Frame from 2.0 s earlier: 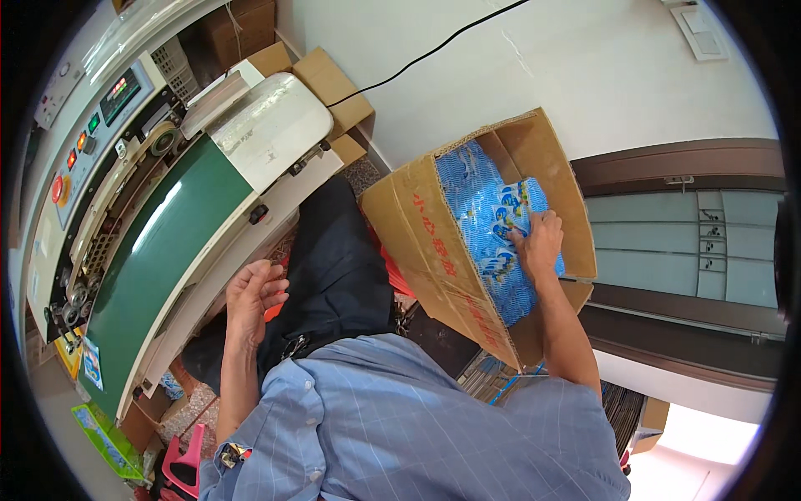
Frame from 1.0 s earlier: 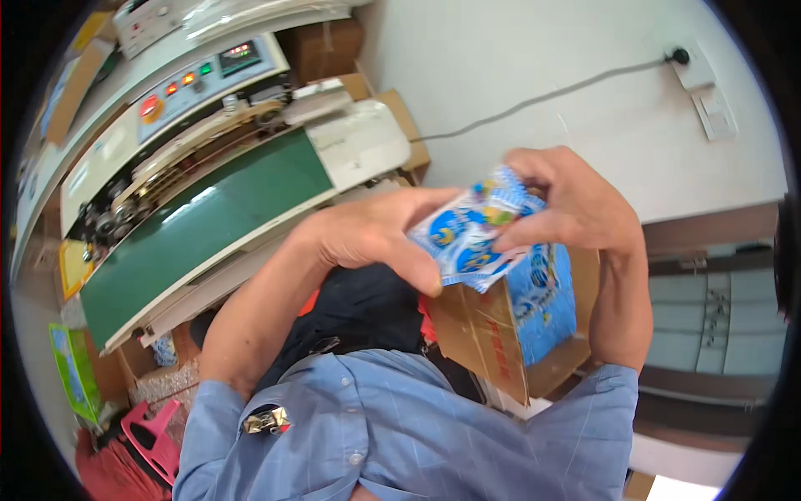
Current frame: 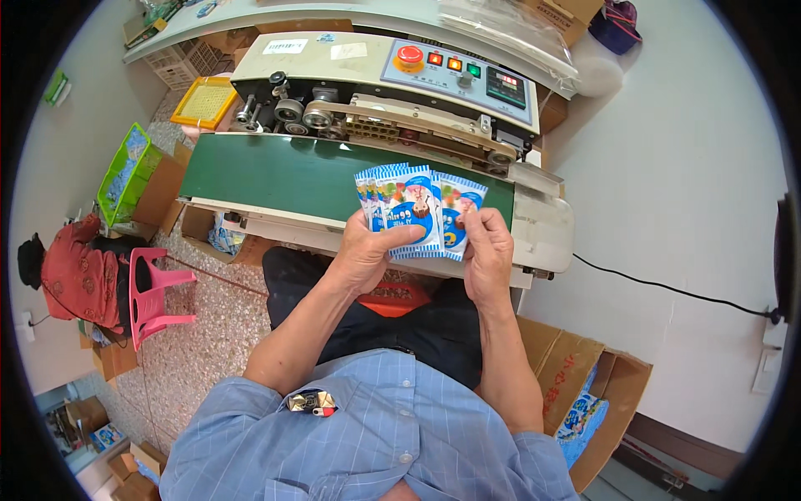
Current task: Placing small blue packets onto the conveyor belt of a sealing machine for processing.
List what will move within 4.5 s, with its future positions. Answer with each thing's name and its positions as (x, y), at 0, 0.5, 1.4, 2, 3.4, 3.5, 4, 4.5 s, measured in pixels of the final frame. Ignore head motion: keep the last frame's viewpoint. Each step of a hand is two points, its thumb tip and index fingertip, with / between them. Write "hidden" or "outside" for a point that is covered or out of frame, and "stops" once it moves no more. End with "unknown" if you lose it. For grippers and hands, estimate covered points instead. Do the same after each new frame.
bunch of blue packets: (398, 209) (400, 202) (410, 217) (301, 201) (236, 229) (249, 229) (369, 234) (414, 241)
small blue packet: (461, 215) (517, 211) (384, 160) (384, 160) hidden hidden hidden hidden
small blue packet: hidden hidden (447, 222) (477, 220) (515, 208) (512, 203) (428, 170) (428, 170)
small blue packet: hidden hidden hidden hidden hidden hidden (407, 203) (468, 225)
left hand: (420, 229)/(414, 200) (413, 213)/(410, 195) (430, 234)/(428, 210) (324, 211)/(314, 194) (254, 241)/(238, 215) (269, 245)/(253, 215) (396, 254)/(384, 219) (438, 258)/(430, 232)
right hand: (469, 217)/(461, 222) (520, 209)/(514, 207) (459, 228)/(455, 226) (492, 226)/(492, 230) (529, 212)/(524, 214) (525, 206)/(520, 208) (477, 211)/(472, 199) (475, 224)/(461, 217)

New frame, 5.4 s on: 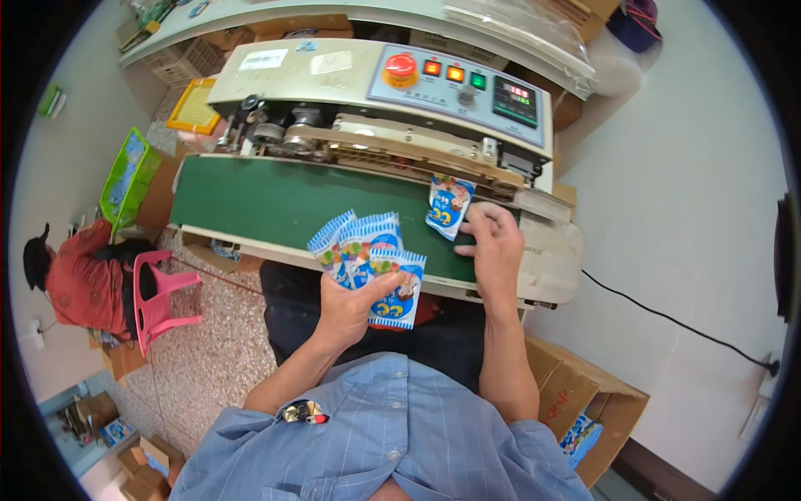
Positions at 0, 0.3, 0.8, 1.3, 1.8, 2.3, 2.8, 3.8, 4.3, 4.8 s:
bunch of blue packets: (357, 248) (359, 235) (374, 238) (387, 233) (401, 241) (398, 233) (402, 236) (433, 247) (423, 243) (418, 246)
small blue packet: (396, 288) (407, 268) (516, 242) (477, 214) (354, 187) (354, 187) (354, 187) hidden hidden hidden
small blue packet: hidden hidden hidden (422, 249) (485, 249) (492, 219) (368, 187) (368, 187) hidden hidden
small blue packet: hidden hidden hidden hidden hidden hidden (454, 248) (381, 191) stops
small blue packet: hidden hidden hidden hidden hidden hidden hidden (489, 242) (482, 217) (353, 185)
left hand: (398, 278)/(388, 250) (408, 260)/(395, 236) (396, 243)/(390, 224) (417, 258)/(410, 224) (422, 255)/(420, 232) (421, 250)/(414, 224) (436, 256)/(431, 234) (446, 257)/(456, 246) (438, 257)/(446, 247) (448, 271)/(450, 255)
right hand: (476, 207)/(472, 208) (423, 274)/(419, 260) (524, 246)/(519, 243) (493, 212)/(485, 213) (496, 251)/(489, 246) (506, 209)/(498, 213) (462, 261)/(459, 254) (492, 248)/(484, 241) (498, 211)/(490, 213) (463, 263)/(457, 256)

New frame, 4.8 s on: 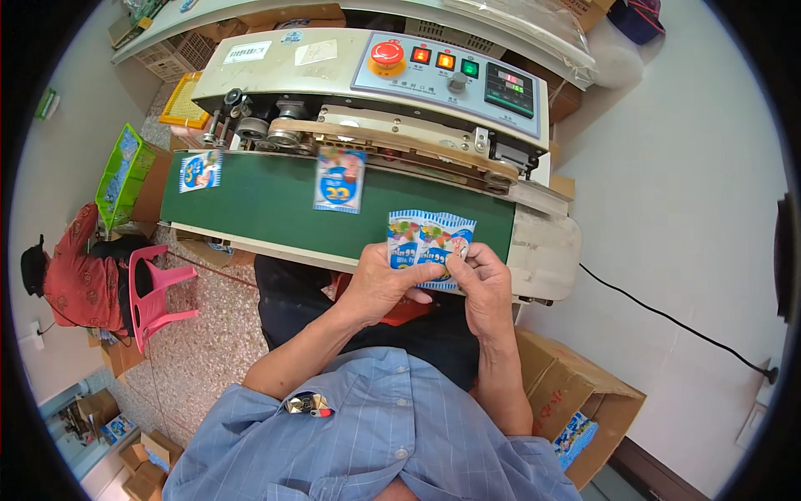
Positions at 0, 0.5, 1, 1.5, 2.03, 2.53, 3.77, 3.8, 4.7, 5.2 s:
small blue packet: (444, 248) (524, 236) (439, 196) (439, 196) (439, 196) hidden hidden hidden hidden hidden
small blue packet: hidden (422, 250) (432, 249) (515, 217) (405, 193) (405, 193) hidden hidden hidden hidden
bunch of blue packets: hidden hidden hidden hidden hidden hidden (571, 429) (573, 429) (471, 351) (312, 279)
left hand: (438, 267)/(440, 251) (434, 253)/(439, 256) (445, 269)/(447, 272) (455, 296)/(461, 292) (451, 322)/(454, 317) (426, 317)/(428, 317) (422, 321)/(424, 321) (423, 321)/(424, 321) (472, 382)/(488, 334) (341, 307)/(324, 261)
right hand: (453, 259)/(448, 251) (526, 235)/(521, 227) (495, 217)/(486, 217) (517, 214)/(511, 208) (522, 257)/(519, 252) (607, 428)/(613, 427) (573, 426)/(586, 429) (575, 427)/(588, 430) (466, 358)/(478, 308) (373, 298)/(379, 287)

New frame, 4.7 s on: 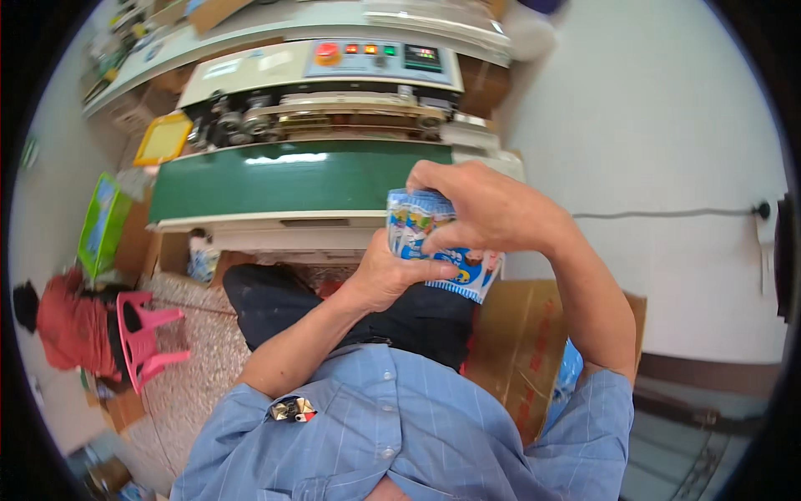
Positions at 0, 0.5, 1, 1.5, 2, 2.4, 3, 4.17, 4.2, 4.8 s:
bunch of blue packets: (438, 244) (288, 219) (287, 216) (305, 212) (313, 194) (333, 185) (350, 184) (339, 175) (339, 174) (354, 183)
small blue packet: hidden hidden (343, 205) (373, 198) (468, 159) (434, 155) (300, 145) hidden hidden hidden
small blue packet: hidden hidden hidden hidden hidden hidden hidden (453, 156) (449, 155) (318, 143)
left hand: (449, 277)/(451, 232) (315, 237)/(296, 206) (317, 229)/(297, 200) (333, 225)/(315, 199) (337, 210)/(317, 185) (359, 204)/(341, 178) (378, 202)/(359, 170) (358, 183)/(347, 168) (359, 183)/(348, 167) (373, 196)/(357, 171)
right hand: (434, 247)/(430, 200) (341, 222)/(345, 214) (367, 202)/(363, 205) (382, 203)/(375, 203) (468, 164)/(464, 162) (435, 153)/(430, 154) (395, 197)/(401, 184) (460, 157)/(460, 164) (457, 156)/(458, 163) (415, 177)/(410, 180)

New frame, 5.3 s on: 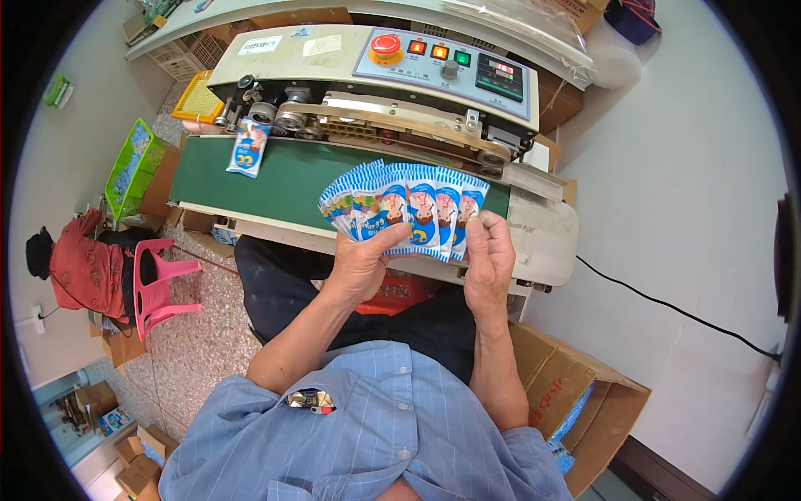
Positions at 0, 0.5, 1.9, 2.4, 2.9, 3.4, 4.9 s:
bunch of blue packets: (388, 208) (380, 201) (386, 199) (394, 209) (389, 213) (380, 202) (361, 198)
small blue packet: (469, 215) (517, 211) (243, 146) hidden hidden hidden hidden
small blue packet: (446, 214) (440, 213) (469, 199) (222, 146) (222, 146) (222, 146) hidden
small blue packet: hidden hidden hidden (467, 214) (471, 202) (440, 217) (449, 166)
left hand: (407, 227)/(397, 194) (403, 218)/(392, 193) (410, 218)/(397, 189) (423, 233)/(412, 201) (415, 235)/(401, 206) (394, 221)/(384, 197) (398, 218)/(377, 190)
right hand: (476, 221)/(469, 221) (531, 219)/(525, 222) (500, 186)/(493, 191) (475, 228)/(464, 225) (468, 221)/(455, 212) (462, 211)/(454, 191) (480, 185)/(479, 182)

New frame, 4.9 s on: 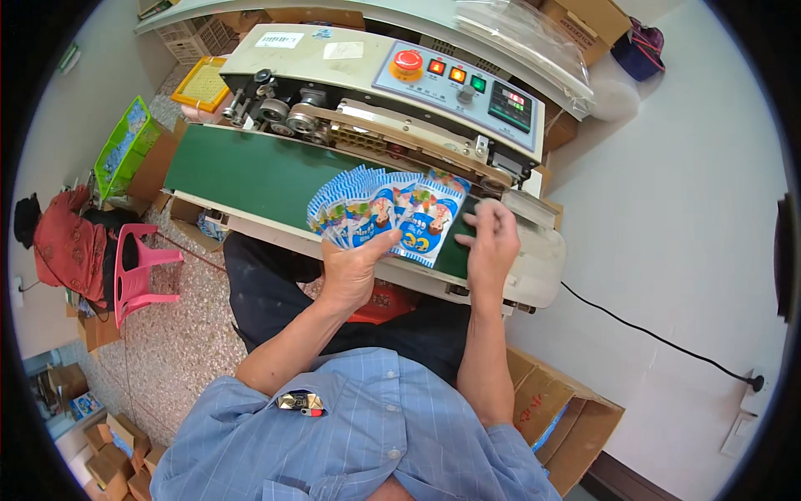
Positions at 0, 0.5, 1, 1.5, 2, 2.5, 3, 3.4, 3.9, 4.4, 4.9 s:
bunch of blue packets: (363, 209) (380, 213) (383, 210) (391, 218) (393, 217) (394, 225) (385, 217) (393, 214) (413, 219) (403, 215) (404, 225)
small blue packet: (427, 223) (476, 233) (469, 210) (343, 168) (343, 168) (343, 168) hidden hidden hidden hidden hidden
small blue packet: hidden hidden (430, 220) (496, 237) (450, 196) (450, 196) (450, 196) (450, 196) hidden hidden hidden
small blue packet: hidden hidden hidden hidden hidden (444, 249) (503, 236) (462, 199) stops
small blue packet: hidden hidden hidden hidden hidden hidden (425, 229) (439, 230) (508, 228) (413, 175) (413, 175)
small blue packet: hidden hidden hidden hidden hidden hidden hidden hidden hidden (441, 230) (461, 236)
left hand: (397, 232)/(379, 203) (411, 235)/(398, 207) (415, 235)/(403, 207) (418, 236)/(417, 217) (423, 235)/(418, 215) (432, 252)/(426, 226) (416, 236)/(411, 218) (429, 234)/(421, 217) (432, 230)/(434, 220) (443, 242)/(439, 224) (442, 249)/(433, 228)
right hand: (477, 206)/(474, 203) (483, 240)/(476, 231) (482, 205)/(474, 204) (507, 240)/(498, 234) (487, 210)/(476, 208) (463, 248)/(457, 247) (517, 237)/(514, 244) (502, 212)/(497, 213) (514, 226)/(507, 225) (462, 237)/(454, 234) (460, 245)/(451, 239)

